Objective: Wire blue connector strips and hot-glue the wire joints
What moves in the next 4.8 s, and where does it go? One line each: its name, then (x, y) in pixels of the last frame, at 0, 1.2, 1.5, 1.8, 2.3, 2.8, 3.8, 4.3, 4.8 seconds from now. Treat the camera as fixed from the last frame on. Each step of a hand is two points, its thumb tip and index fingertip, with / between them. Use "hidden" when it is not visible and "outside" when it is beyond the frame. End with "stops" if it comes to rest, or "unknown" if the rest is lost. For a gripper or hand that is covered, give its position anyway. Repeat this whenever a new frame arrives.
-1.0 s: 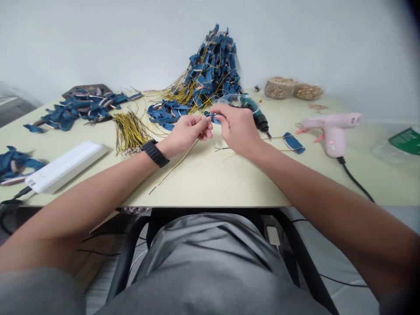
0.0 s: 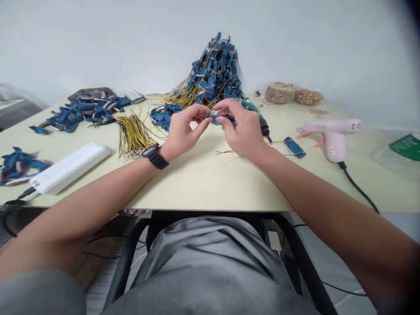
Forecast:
left hand: (215, 119)/(211, 118) (217, 114)/(214, 115) (216, 115)/(218, 115) (214, 116)/(219, 119) (215, 115)/(209, 128) (213, 119)/(214, 128) (212, 121)/(208, 135) (207, 128)/(197, 134) (208, 127)/(207, 129)
right hand: (217, 117)/(208, 111) (218, 117)/(207, 114) (219, 118)/(206, 117) (217, 117)/(207, 118) (214, 120)/(207, 120) (215, 120)/(208, 121) (218, 122)/(209, 117) (217, 123)/(209, 121) (215, 123)/(207, 123)

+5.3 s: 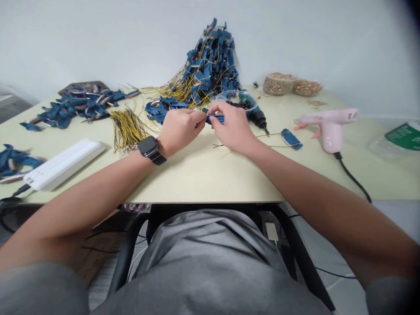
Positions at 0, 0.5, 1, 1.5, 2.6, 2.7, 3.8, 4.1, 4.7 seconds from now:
left hand: (206, 125)/(198, 129) (201, 121)/(200, 130) (206, 110)/(201, 115) (209, 112)/(207, 118) (212, 113)/(206, 126) (215, 113)/(203, 125) (215, 123)/(204, 112) (217, 121)/(206, 112) (215, 116)/(204, 109)
right hand: (213, 118)/(205, 117) (213, 118)/(204, 117) (210, 111)/(203, 112) (214, 113)/(204, 111) (213, 112)/(205, 110) (211, 112)/(206, 111) (202, 109)/(208, 110) (202, 109)/(212, 107) (206, 110)/(207, 110)

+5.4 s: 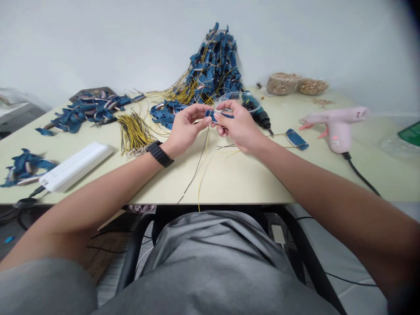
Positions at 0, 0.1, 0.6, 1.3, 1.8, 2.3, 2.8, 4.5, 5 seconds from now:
blue connector strip with yellow and black wires: (218, 116) (217, 115) (214, 115) (214, 112) (213, 115) (219, 128) (220, 135) (216, 140) (218, 142)
pink hot glue gun: (337, 122) (337, 122) (337, 122) (337, 122) (337, 122) (337, 122) (337, 122) (289, 83) (265, 111)
left hand: (215, 120)/(211, 113) (217, 119)/(212, 112) (218, 116)/(211, 110) (217, 116)/(212, 106) (217, 115)/(207, 108) (219, 128)/(213, 119) (221, 136)/(219, 126) (216, 140)/(218, 133) (221, 141)/(221, 135)
right hand: (211, 115)/(219, 108) (213, 115)/(219, 108) (211, 114)/(216, 112) (209, 122)/(218, 117) (200, 117)/(215, 118) (356, 144)/(371, 161) (328, 154)/(339, 158) (271, 110)/(263, 112) (242, 133)/(250, 131)

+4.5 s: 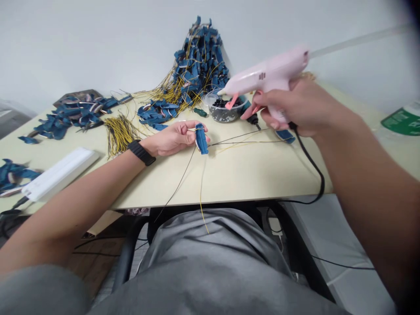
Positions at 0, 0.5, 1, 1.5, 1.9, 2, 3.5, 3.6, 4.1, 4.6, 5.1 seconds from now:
pink hot glue gun: (270, 77) (248, 108) (245, 111) stops
left hand: (200, 139)/(204, 132) (205, 140)/(208, 133) (209, 142)/(208, 135) stops
right hand: (255, 106)/(246, 108) (227, 131)/(235, 128) (233, 134)/(235, 132) (232, 134)/(236, 133) (229, 136)/(238, 134) (232, 136)/(238, 133) (238, 136)/(239, 135) (238, 135)/(240, 135) (236, 136)/(243, 135) stops

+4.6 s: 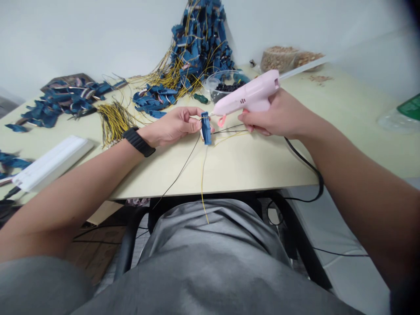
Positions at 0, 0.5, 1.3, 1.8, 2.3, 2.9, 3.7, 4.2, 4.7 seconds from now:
blue connector strip with yellow and black wires: (206, 128) (206, 128) (206, 129) (206, 129) (207, 127) (205, 122) (204, 117) stops
pink hot glue gun: (252, 94) (251, 95) (252, 94) (257, 90) (257, 93) (246, 106) (250, 100) stops
left hand: (211, 128)/(211, 123) (212, 127)/(208, 121) (213, 129)/(210, 123) (211, 129)/(208, 122) (210, 127)/(206, 120) (206, 122)/(204, 115) (204, 118)/(199, 109) (203, 113)/(198, 106) (204, 113)/(198, 106)
right hand: (242, 124)/(247, 121) (240, 123)/(248, 122) (238, 121)/(243, 122) (239, 118)/(245, 118) (237, 122)/(247, 120) (234, 131)/(245, 131) (231, 130)/(244, 129) stops

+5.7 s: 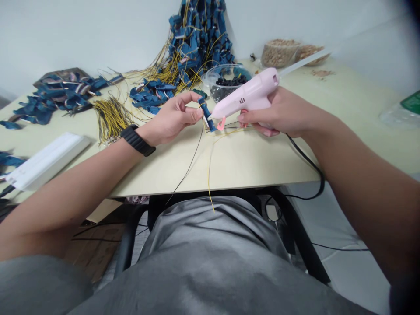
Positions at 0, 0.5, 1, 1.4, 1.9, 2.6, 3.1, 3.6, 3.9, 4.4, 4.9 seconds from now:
blue connector strip with yellow and black wires: (207, 115) (204, 114) (205, 115) (204, 115) (195, 122) (184, 116) (195, 106) (206, 113) (200, 120) (200, 125) (200, 127)
pink hot glue gun: (250, 94) (274, 69) (343, 84) (343, 90) (346, 85) stops
left hand: (206, 116)/(201, 104) (205, 117)/(196, 103) (205, 116)/(199, 104) (203, 117)/(199, 106) (194, 120)/(197, 111) (189, 114)/(187, 105) (193, 101)/(189, 106) (187, 88)/(181, 101) (160, 90)/(162, 94) (147, 117)/(148, 111) (152, 113)/(149, 110)
right hand: (236, 122)/(244, 123) (251, 98)/(257, 98) (322, 101)/(325, 105) (322, 106)/(323, 111) (303, 113)/(318, 122) (182, 139)/(174, 102) (190, 124)/(190, 95) (202, 128)/(202, 107) (197, 132)/(198, 115) (197, 141)/(195, 121) (193, 128)/(196, 111)

